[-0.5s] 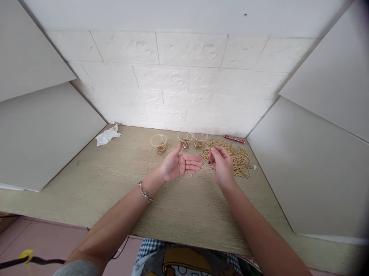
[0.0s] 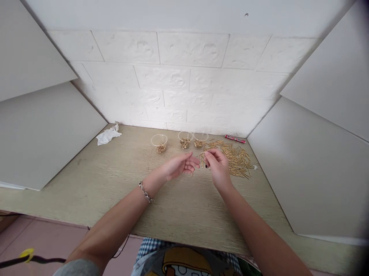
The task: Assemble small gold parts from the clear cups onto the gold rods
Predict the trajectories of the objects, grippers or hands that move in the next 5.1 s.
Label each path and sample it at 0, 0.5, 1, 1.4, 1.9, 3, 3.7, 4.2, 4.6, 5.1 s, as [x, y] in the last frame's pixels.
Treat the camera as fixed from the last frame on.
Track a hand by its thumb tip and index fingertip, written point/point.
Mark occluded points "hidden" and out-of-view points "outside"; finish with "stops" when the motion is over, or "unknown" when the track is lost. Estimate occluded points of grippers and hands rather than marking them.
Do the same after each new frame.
small gold part on thin wire: [204, 153] [197, 157] [197, 157] [195, 157] [195, 157] [195, 159] [198, 159] stops
left hand: [192, 151]/[199, 163] [196, 155]/[197, 166] [196, 154]/[190, 163] [196, 157]/[194, 162] [197, 157]/[194, 162] [196, 159]/[192, 166] [198, 161]/[198, 168] [195, 164]/[197, 165] [196, 164]/[198, 162] [199, 162]/[199, 162]
right hand: [205, 152]/[205, 154] [199, 158]/[198, 159] [203, 157]/[201, 164] [198, 160]/[197, 161] [198, 160]/[196, 162] [197, 161]/[196, 165] [198, 158]/[200, 166] [198, 157]/[203, 168] stops

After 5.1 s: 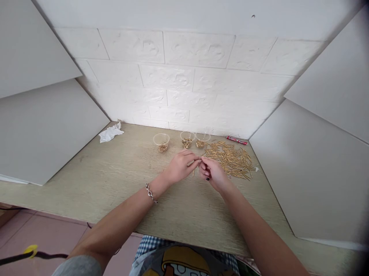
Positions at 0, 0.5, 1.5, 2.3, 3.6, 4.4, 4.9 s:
right hand: [201, 156]/[204, 169] [201, 158]/[199, 158] [202, 158]/[200, 160] [199, 158]/[200, 162] [199, 157]/[199, 161] [199, 160]/[198, 160] [198, 158]/[195, 157]

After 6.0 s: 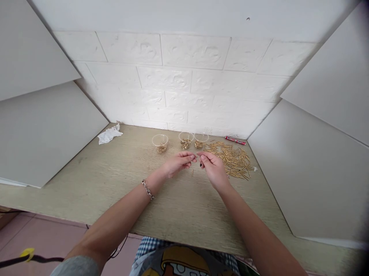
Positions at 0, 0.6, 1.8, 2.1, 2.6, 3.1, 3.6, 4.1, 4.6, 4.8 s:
right hand: [201, 155]/[196, 154] [199, 161]/[199, 150] stops

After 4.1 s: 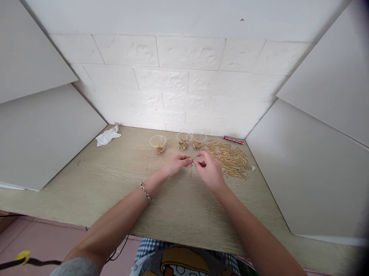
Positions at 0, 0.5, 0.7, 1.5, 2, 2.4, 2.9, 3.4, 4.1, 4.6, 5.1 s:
right hand: [197, 163]/[195, 157] [198, 163]/[194, 155] [197, 163]/[192, 156] [196, 156]/[196, 164] [196, 156]/[198, 169] [196, 157]/[198, 168] [197, 160]/[199, 169] [194, 160]/[195, 169] [194, 159]/[193, 167] [196, 158]/[195, 166] [196, 158]/[196, 166]

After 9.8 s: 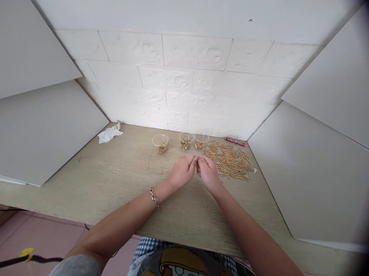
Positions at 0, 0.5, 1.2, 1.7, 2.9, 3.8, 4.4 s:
left hand: [198, 159]/[195, 168] [198, 161]/[197, 166] [198, 156]/[199, 159] [198, 156]/[197, 159] [201, 164]/[201, 160] [201, 163]/[190, 158] [199, 163]/[188, 160]
right hand: [198, 156]/[198, 166] [198, 157]/[200, 165] [198, 157]/[197, 162] [200, 157]/[197, 153] [205, 155]/[202, 157] [200, 159]/[198, 160] [200, 159]/[197, 161]

